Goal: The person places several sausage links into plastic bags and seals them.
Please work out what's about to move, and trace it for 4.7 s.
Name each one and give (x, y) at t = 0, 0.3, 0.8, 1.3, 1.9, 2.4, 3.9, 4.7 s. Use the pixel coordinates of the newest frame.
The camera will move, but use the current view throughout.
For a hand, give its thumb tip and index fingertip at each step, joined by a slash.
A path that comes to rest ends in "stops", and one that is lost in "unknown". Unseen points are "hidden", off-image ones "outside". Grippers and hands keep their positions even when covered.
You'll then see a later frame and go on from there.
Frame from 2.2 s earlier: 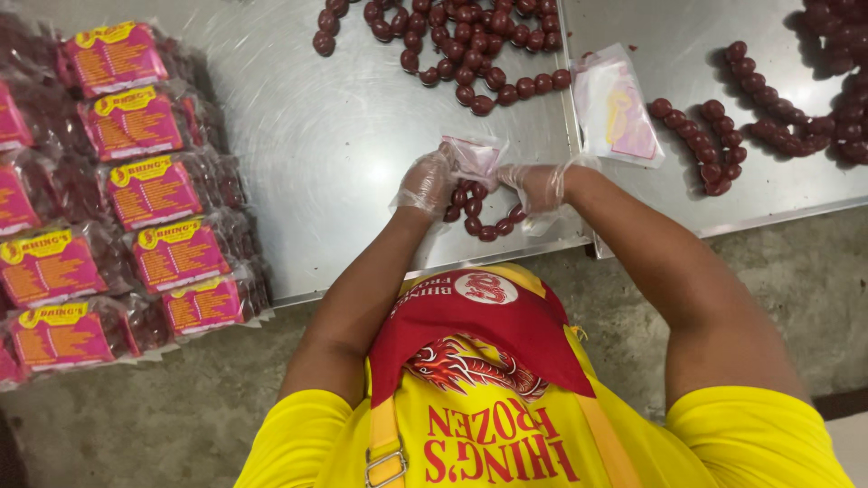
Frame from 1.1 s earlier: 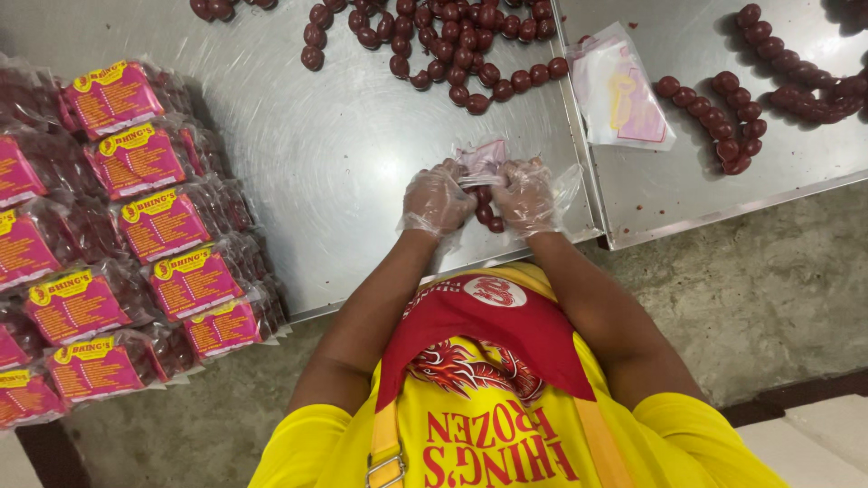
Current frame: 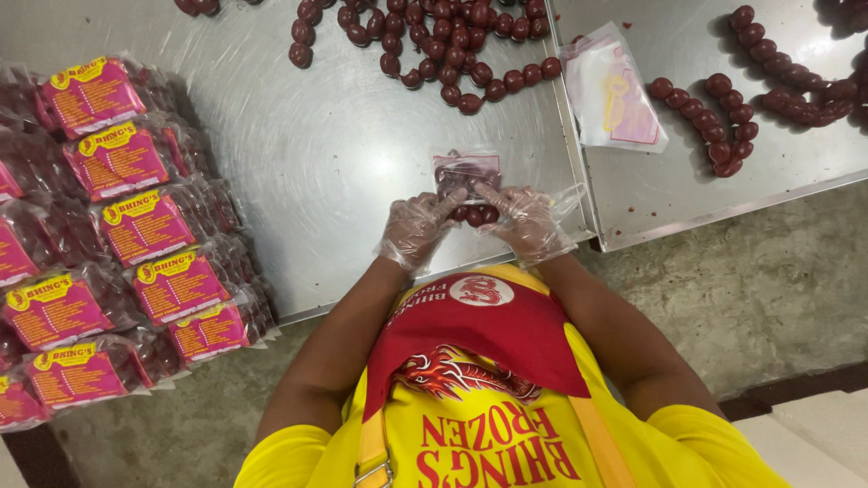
string of red sausage links: (471, 203) (472, 179) (463, 179) (464, 173) (448, 185) (446, 183) hidden hidden
plastic bag with pink and yellow label: (467, 178) (472, 175) (463, 178) (463, 173) (445, 190) (441, 187) (460, 205) (87, 175)
left hand: (452, 225)/(464, 193) (452, 200)/(469, 184) (433, 208)/(450, 184) (444, 205)/(454, 195) (407, 178)/(413, 167) (448, 203)/(443, 174) (449, 213)/(462, 189) (95, 145)/(82, 124)
right hand: (480, 235)/(479, 190) (480, 209)/(482, 183) (494, 210)/(487, 201) (486, 206)/(479, 197) (482, 165)/(468, 159) (535, 76)/(541, 63) (466, 172)/(459, 154) (474, 187)/(473, 184)

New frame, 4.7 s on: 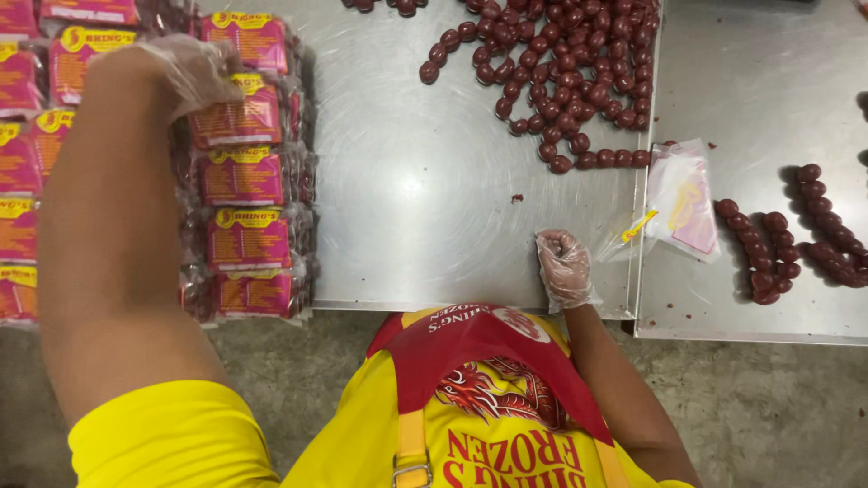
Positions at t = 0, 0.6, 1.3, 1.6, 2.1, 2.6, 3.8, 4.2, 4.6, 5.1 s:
string of red sausage links: (449, 43) (449, 43) (460, 164) (459, 212) (459, 226) (489, 233) (479, 248) (425, 237) stops
clear plastic scrap with yellow strip: (633, 229) (633, 229) (633, 229) (633, 229) (633, 229) (633, 229) (633, 229) (660, 258) (724, 285) (724, 285)
left hand: (245, 88)/(235, 64) (397, 73)/(383, 40) (458, 229)/(458, 224) (446, 242)/(445, 237) (445, 253)/(446, 211) (453, 242)/(464, 209) (508, 277)/(473, 230) (606, 262)/(591, 233) (697, 226)/(685, 220) (713, 222)/(705, 218)
right hand: (541, 242)/(542, 239) (541, 242)/(538, 236) (524, 234)/(522, 223) (466, 223)/(487, 204) (486, 224)/(492, 212) (537, 235)/(523, 216) (553, 273)/(558, 252) (649, 277)/(655, 269) (744, 288)/(758, 279) (731, 256)/(741, 241)

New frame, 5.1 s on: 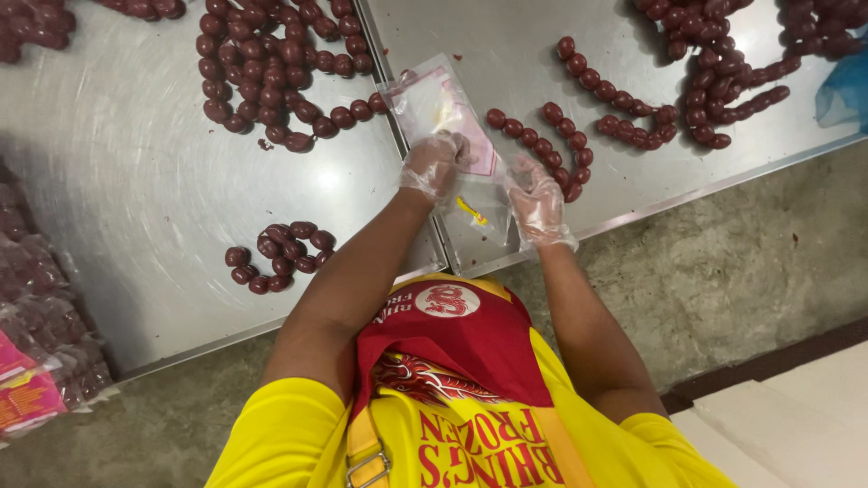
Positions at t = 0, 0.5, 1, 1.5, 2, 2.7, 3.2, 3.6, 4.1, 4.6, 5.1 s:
string of red sausage links: (279, 255) (279, 255) (279, 255) (279, 255) (279, 255) (279, 255) (279, 255) (279, 255) (279, 255) (376, 248) (376, 239)
plastic bag with pink and yellow label: hidden (455, 132) (457, 133) (461, 215) (347, 161) (280, 208) (267, 213) (266, 165) (291, 304) (270, 249) (303, 227)
left hand: (468, 156)/(463, 154) (464, 149)/(463, 149) (470, 149)/(469, 151) (455, 209)/(461, 203) (311, 171)/(321, 171) (282, 217)/(265, 197) (254, 222)/(244, 204) (233, 205)/(225, 201) (250, 306)/(261, 305) (270, 277)/(259, 258) (292, 243)/(290, 233)
right hand: (507, 182)/(518, 159) (491, 160)/(495, 156) (477, 168)/(492, 129) (476, 173)/(492, 132) (389, 205)/(377, 204) (286, 209)/(300, 210) (267, 208)/(273, 200) (316, 181)/(315, 177) (309, 278)/(299, 279) (286, 258)/(278, 245) (333, 246)/(325, 240)

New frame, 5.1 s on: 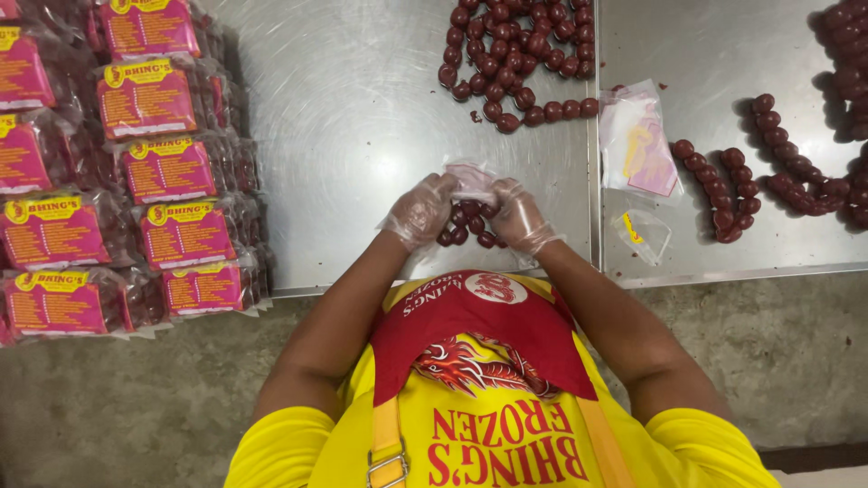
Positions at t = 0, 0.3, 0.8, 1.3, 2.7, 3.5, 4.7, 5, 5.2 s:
string of red sausage links: (469, 222) (482, 214) (479, 217) (470, 220) (490, 190) (463, 193) stops
plastic bag with pink and yellow label: (469, 183) (477, 177) (478, 182) (467, 188) (488, 191) (460, 195) stops
left hand: (459, 194)/(451, 185) (465, 230)/(457, 188) (467, 220)/(457, 194) (463, 211)/(441, 198) (456, 212)/(476, 202) (432, 212)/(425, 159) (448, 206)/(453, 184) (442, 211)/(438, 200) (450, 203)/(429, 202)
right hand: (488, 209)/(483, 201) (482, 203)/(498, 201) (485, 191)/(499, 199) (475, 213)/(490, 184) (494, 225)/(493, 210) (489, 194)/(489, 189) (485, 216)/(485, 178) (496, 208)/(501, 191) (497, 207)/(499, 195)

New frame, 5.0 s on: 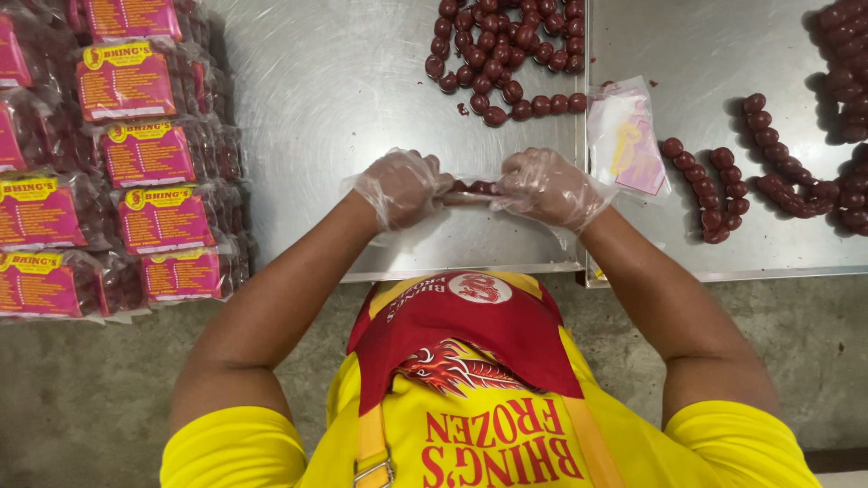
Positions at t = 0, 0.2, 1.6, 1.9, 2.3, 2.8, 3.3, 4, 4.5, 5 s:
string of red sausage links: (473, 190) (466, 190) (461, 184) (460, 189) (457, 199) (453, 212) (449, 224) hidden hidden hidden
plastic bag with pink and yellow label: (472, 197) (467, 196) (460, 185) (459, 192) (454, 204) (458, 203) (449, 228) (448, 211) (297, 197) (125, 163)
left hand: (442, 211)/(438, 199) (450, 203)/(429, 201) (443, 178)/(450, 166) (432, 172)/(450, 167) (432, 163)/(445, 157) (458, 183)/(459, 169) (439, 233)/(438, 237) (443, 213)/(454, 187) (305, 172)/(263, 157) (182, 134)/(140, 97)
right hand: (496, 209)/(502, 191) (497, 207)/(499, 196) (498, 179)/(512, 179) (491, 180)/(506, 164) (463, 185)/(469, 170) (466, 177)/(468, 172) (466, 237)/(456, 228) (463, 231)/(464, 201) (352, 171)/(357, 178) (252, 127)/(271, 139)

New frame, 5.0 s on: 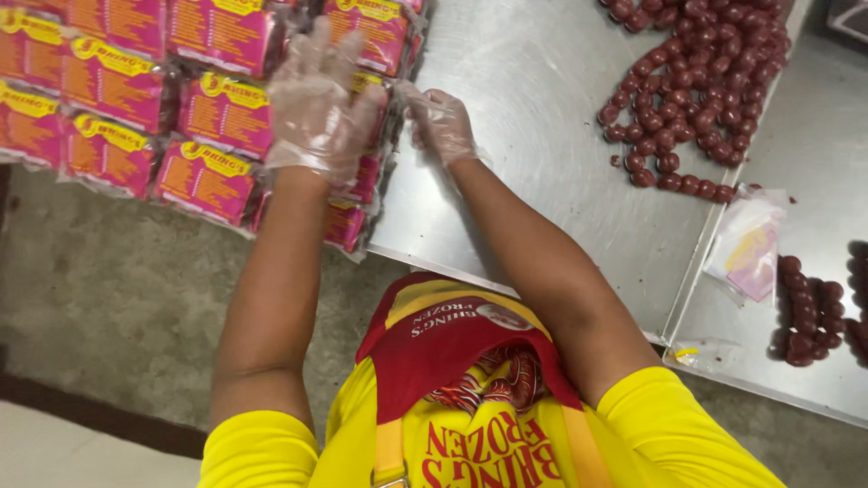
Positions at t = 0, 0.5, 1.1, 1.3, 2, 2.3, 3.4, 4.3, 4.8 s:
plastic bag with pink and yellow label: (355, 108) (365, 84) (365, 84) (365, 84) (365, 84) (365, 84) hidden hidden hidden
string of red sausage links: (669, 182) (665, 167) (583, 202) (583, 210) (561, 218) (557, 215) (489, 202) stops
left hand: (366, 86)/(341, 37) (401, 99)/(374, 39) (562, 204)/(581, 171) (563, 208)/(573, 166) (549, 238)/(545, 197) (559, 212)/(539, 176) (642, 258)/(626, 256) (702, 246)/(698, 244) (704, 241)/(702, 234)
right hand: (406, 96)/(415, 113) (616, 160)/(637, 148) (566, 245)/(571, 225) (608, 200)/(642, 183) (601, 208)/(598, 183) (584, 239)/(595, 213) (702, 255)/(732, 259) (697, 250)/(695, 264) (722, 245)/(721, 244)

